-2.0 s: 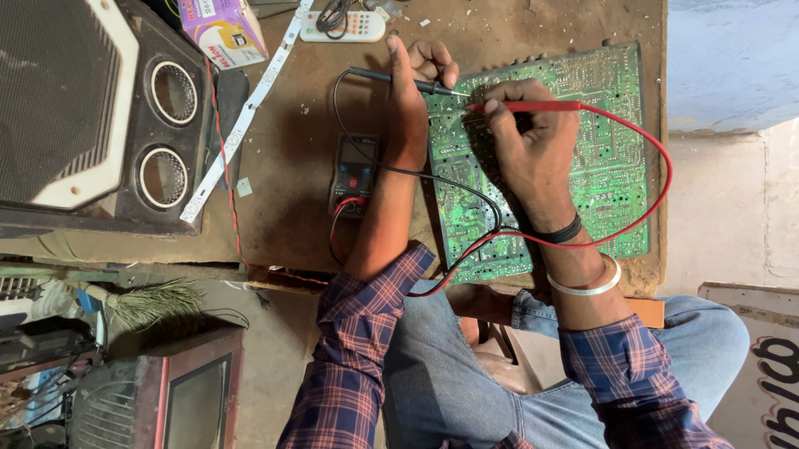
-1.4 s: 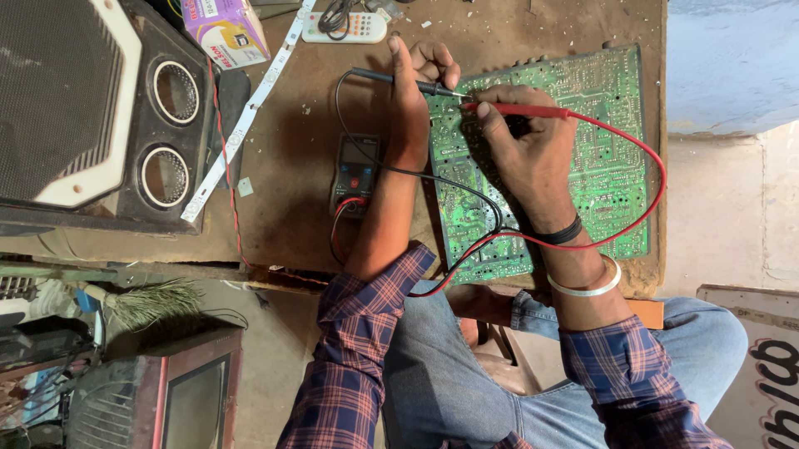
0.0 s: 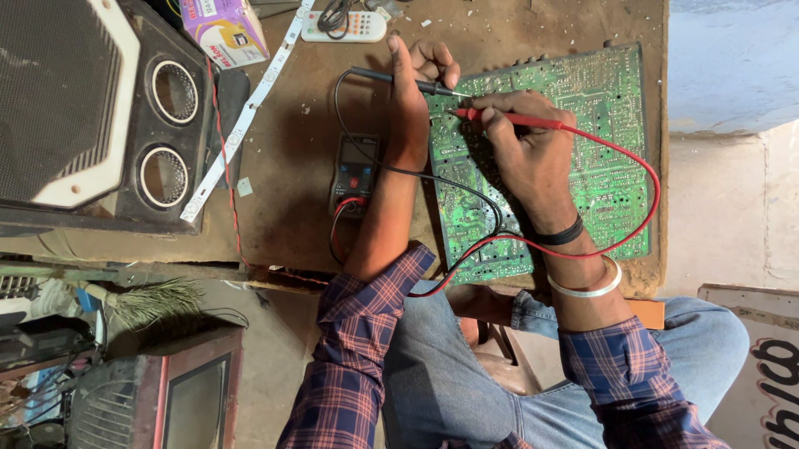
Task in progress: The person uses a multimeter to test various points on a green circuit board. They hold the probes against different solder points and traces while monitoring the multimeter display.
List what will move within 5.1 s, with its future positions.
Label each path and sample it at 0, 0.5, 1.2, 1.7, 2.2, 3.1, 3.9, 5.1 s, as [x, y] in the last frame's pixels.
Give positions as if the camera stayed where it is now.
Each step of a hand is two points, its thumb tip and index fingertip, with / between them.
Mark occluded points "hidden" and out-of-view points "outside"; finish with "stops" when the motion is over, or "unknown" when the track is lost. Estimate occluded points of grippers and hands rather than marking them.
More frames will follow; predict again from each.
red multimeter probe: [507, 118] [505, 118] [477, 64] [439, 76] [544, 33] [568, 51] [552, 64] [534, 79]
black multimeter probe: [404, 81] [404, 80] [402, 83] [393, 72] [400, 69] [416, 21] [411, 6] [429, 6]
left hand: [390, 38]/[446, 65] [391, 39]/[446, 62] [397, 44]/[446, 67] [396, 38]/[441, 62] [387, 30]/[437, 53] [443, 4]/[484, 11] outside/[488, 4] [458, 7]/outside
right hand: [492, 113]/[482, 103] [486, 115]/[481, 105] [457, 82]/[478, 86] [430, 101]/[450, 97] [509, 36]/[502, 45] [527, 38]/[534, 40] [540, 64]/[515, 55] [517, 78]/[497, 72]

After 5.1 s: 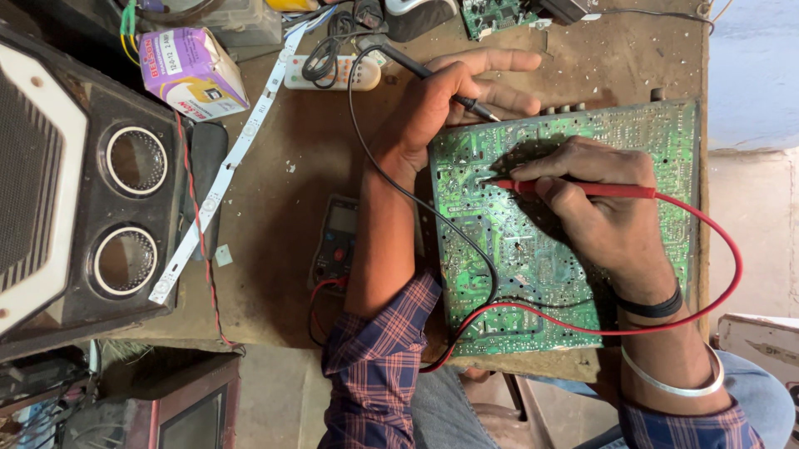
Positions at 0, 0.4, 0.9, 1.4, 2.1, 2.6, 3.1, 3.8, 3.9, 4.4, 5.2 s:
red multimeter probe: [574, 188] [571, 188] [561, 185] [558, 190] [547, 190] [547, 193] [548, 189] [547, 189] [549, 185] [557, 189] [557, 174]
left hand: [474, 88]/[533, 61] [474, 88]/[531, 61] [470, 85]/[526, 62] [472, 87]/[528, 60] [473, 75]/[527, 56] [476, 85]/[531, 60] [476, 78]/[529, 60] [473, 61]/[529, 58] [473, 59]/[530, 56] [462, 68]/[536, 46] [472, 78]/[529, 51]
right hand: [551, 185]/[524, 172] [549, 182]/[519, 171] [538, 181]/[514, 167] [531, 185]/[507, 173] [517, 184]/[497, 172] [519, 188]/[499, 176] [516, 184]/[498, 170] [520, 183]/[503, 168] [520, 177]/[506, 163] [534, 186]/[513, 169] [526, 165]/[520, 145]

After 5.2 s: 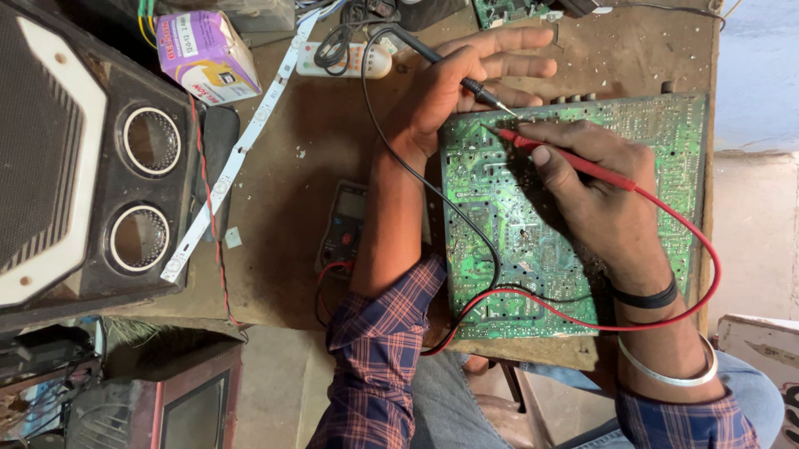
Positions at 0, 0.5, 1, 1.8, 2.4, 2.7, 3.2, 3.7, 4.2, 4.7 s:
red multimeter probe: [564, 158] [549, 163] [563, 152] [561, 152] [517, 160] [510, 164] [732, 126] outside outside [654, 150]
left hand: [483, 63]/[540, 37] [484, 57]/[536, 33] [483, 53]/[534, 34] [485, 50]/[537, 37] [480, 46]/[536, 31] [477, 45]/[537, 29] [480, 48]/[530, 35] [488, 83]/[537, 58] [483, 73]/[521, 51] [477, 75]/[530, 71]
right hand: [533, 149]/[528, 130] [528, 157]/[523, 135] [550, 144]/[540, 133] [543, 140]/[533, 125] [498, 166]/[491, 134] [492, 170]/[482, 138] [710, 97]/[697, 120] outside/[793, 123] [769, 110]/[752, 107] [620, 147]/[609, 151]

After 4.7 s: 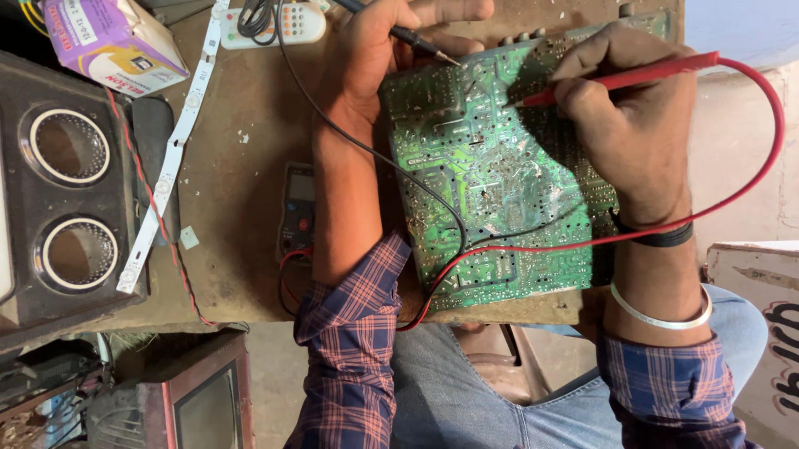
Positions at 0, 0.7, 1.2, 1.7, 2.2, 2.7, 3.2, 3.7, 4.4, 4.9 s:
red multimeter probe: [618, 80] [599, 80] [600, 77] [596, 84] [594, 81] [596, 80] [593, 86] [586, 87] [586, 92] [569, 100]
left hand: [413, 19]/[475, 7] outside outside outside outside outside outside outside outside outside
right hand: [580, 82]/[570, 89] [565, 77]/[554, 85] [562, 72]/[552, 76] [564, 76]/[553, 83] [563, 77]/[549, 81] [561, 75]/[548, 88] [556, 83]/[541, 88] [550, 77]/[540, 84] [556, 80]/[547, 82] [543, 90]/[536, 93]

